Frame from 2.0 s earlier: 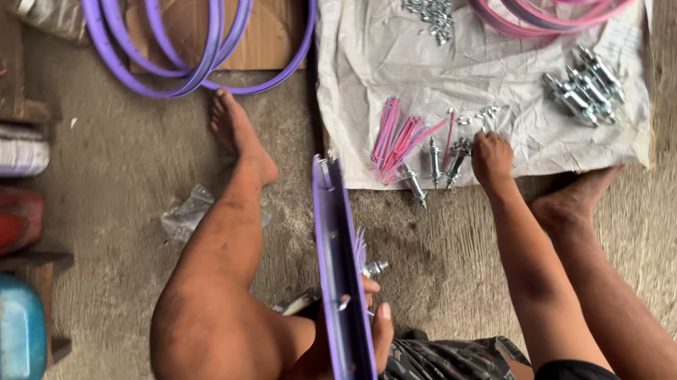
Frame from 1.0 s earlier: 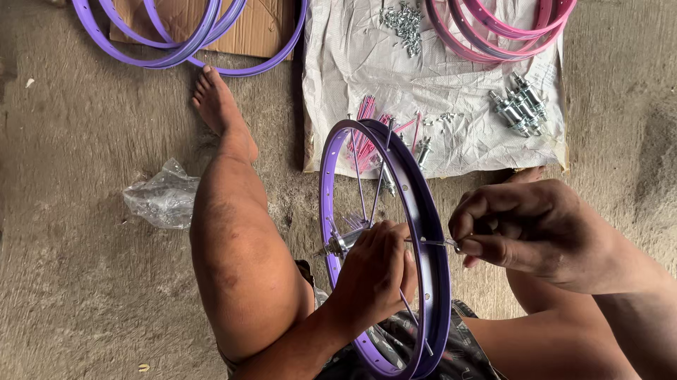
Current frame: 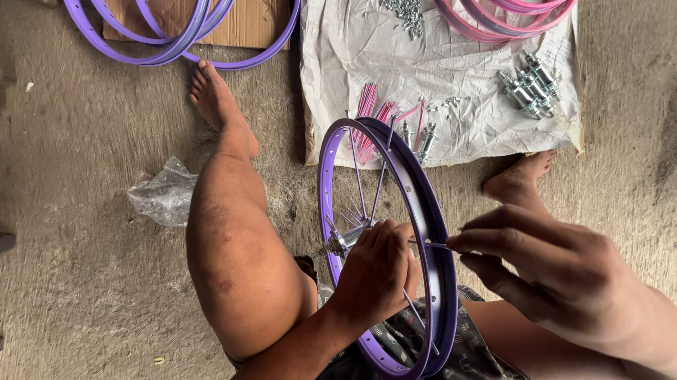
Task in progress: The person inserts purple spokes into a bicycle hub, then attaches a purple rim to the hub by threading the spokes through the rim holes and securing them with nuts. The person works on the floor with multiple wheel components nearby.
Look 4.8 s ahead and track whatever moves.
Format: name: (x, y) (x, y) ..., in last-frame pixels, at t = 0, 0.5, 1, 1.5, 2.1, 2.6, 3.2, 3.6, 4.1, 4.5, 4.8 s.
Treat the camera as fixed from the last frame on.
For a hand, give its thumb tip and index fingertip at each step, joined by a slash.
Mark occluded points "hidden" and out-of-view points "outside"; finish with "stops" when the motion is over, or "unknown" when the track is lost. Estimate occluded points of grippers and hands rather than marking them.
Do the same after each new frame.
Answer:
purple wheel rim with hub and spokes: (386, 248) (392, 251) (393, 251) (397, 252) (371, 248) (340, 242) (354, 239) (361, 230) (386, 218) stops
small silver spoke nut: (450, 246) (466, 256) (467, 255) (467, 261) (413, 245) (359, 254) (381, 210) (392, 183) (422, 164) (426, 166) (428, 165)
left hand: (407, 252)/(409, 231) (413, 261)/(417, 235) (415, 264)/(420, 239) (412, 268)/(421, 242) (392, 273)/(383, 238) (361, 260)/(354, 230) (359, 234)/(356, 224) (367, 226)/(363, 216) (386, 216)/(382, 200) stops
right hand: (479, 275)/(461, 242) (467, 280)/(481, 257) (468, 285)/(479, 258) (468, 282)/(481, 264) (509, 114)/(515, 121) (421, 157)/(436, 148) (451, 140)/(448, 146) (492, 211)/(480, 194) (457, 303)/(454, 287) (453, 302)/(452, 284) (462, 306)/(465, 283)

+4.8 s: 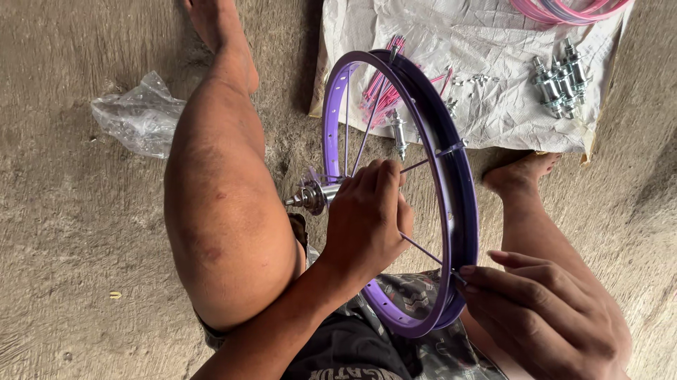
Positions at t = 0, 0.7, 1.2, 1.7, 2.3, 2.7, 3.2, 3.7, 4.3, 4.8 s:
purple wheel rim with hub and spokes: (399, 193) (396, 189) (396, 188) (396, 187) (395, 184) (396, 185) (393, 184) stops
small silver spoke nut: (458, 146) (455, 144) (453, 144) (459, 144) (452, 140) (448, 142) (438, 145) (434, 146) (439, 146) (447, 149)
small silver spoke nut: (459, 277) (458, 274) (458, 273) (465, 274) (465, 263) (464, 263) (465, 265) (457, 273) (463, 276) (463, 279)
right hand: (465, 303)/(476, 281) (478, 315)/(472, 280) (472, 311)/(466, 276) (473, 296)/(472, 268) (474, 277)/(478, 257) (473, 287)/(481, 263) (474, 287)/(480, 258) (471, 307)/(479, 276) (468, 293)/(483, 267) (463, 296)/(481, 264)

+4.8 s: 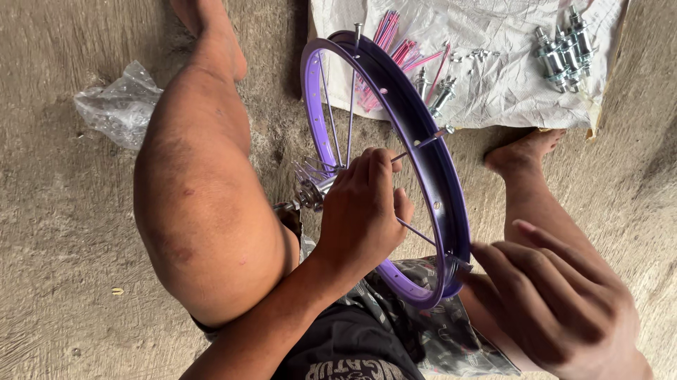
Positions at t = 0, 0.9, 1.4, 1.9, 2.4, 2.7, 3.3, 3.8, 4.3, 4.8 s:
purple wheel rim with hub and spokes: (384, 170) (301, 203) (285, 205) (283, 204) (305, 206) (338, 211) (372, 208) (413, 224) (400, 261) (353, 243)
small silver spoke nut: (445, 130) (228, 77) (220, 79) (222, 88) (276, 99) (343, 70) (372, 106) hidden hidden hidden
small silver spoke nut: (463, 265) (238, 295) (236, 309) (239, 315) (308, 303) (317, 256) (330, 230) hidden hidden hidden
left hand: (395, 188)/(393, 162) (371, 202)/(354, 159) (358, 212)/(345, 158) (358, 215)/(344, 162) (376, 196)/(359, 160) (381, 190)/(374, 149) (329, 252)/(353, 252) (361, 254)/(383, 255) (438, 282)/(440, 248) (434, 289)/(439, 266)
right hand: (464, 282)/(483, 249) (411, 240)/(412, 210) (385, 220)/(394, 187) (360, 207)/(373, 199) (370, 229)/(377, 210) (382, 254)/(360, 242) (451, 235)/(452, 221) (429, 267)/(418, 238) (437, 269)/(421, 261) (412, 272)/(400, 255)

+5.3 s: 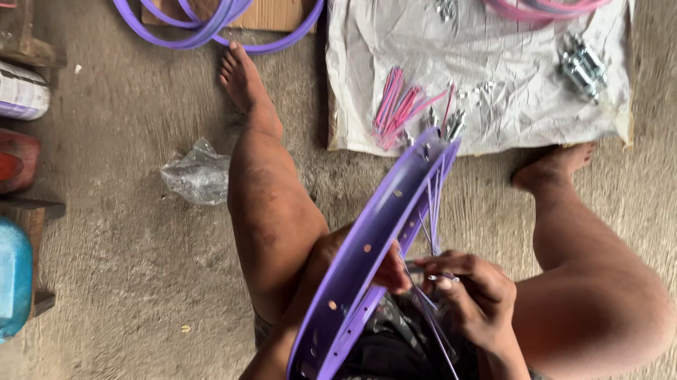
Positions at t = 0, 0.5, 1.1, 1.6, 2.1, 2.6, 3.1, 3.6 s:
purple wheel rim with hub and spokes: (372, 259) (403, 269) (397, 265) (413, 262) (421, 264) (434, 269) stops
left hand: (380, 269)/(401, 247) (382, 272)/(415, 272) (376, 264)/(407, 244) (387, 298)/(408, 247) (404, 292)/(428, 236) (410, 298)/(439, 249) (414, 292)/(440, 245) (411, 288)/(441, 232)
right hand: (438, 276)/(435, 272) (434, 285)/(428, 280) (430, 266)/(420, 262) (433, 269)/(428, 259) (444, 270)/(445, 259) (441, 276)/(447, 264) (438, 283)/(445, 267) (424, 288)/(470, 244)

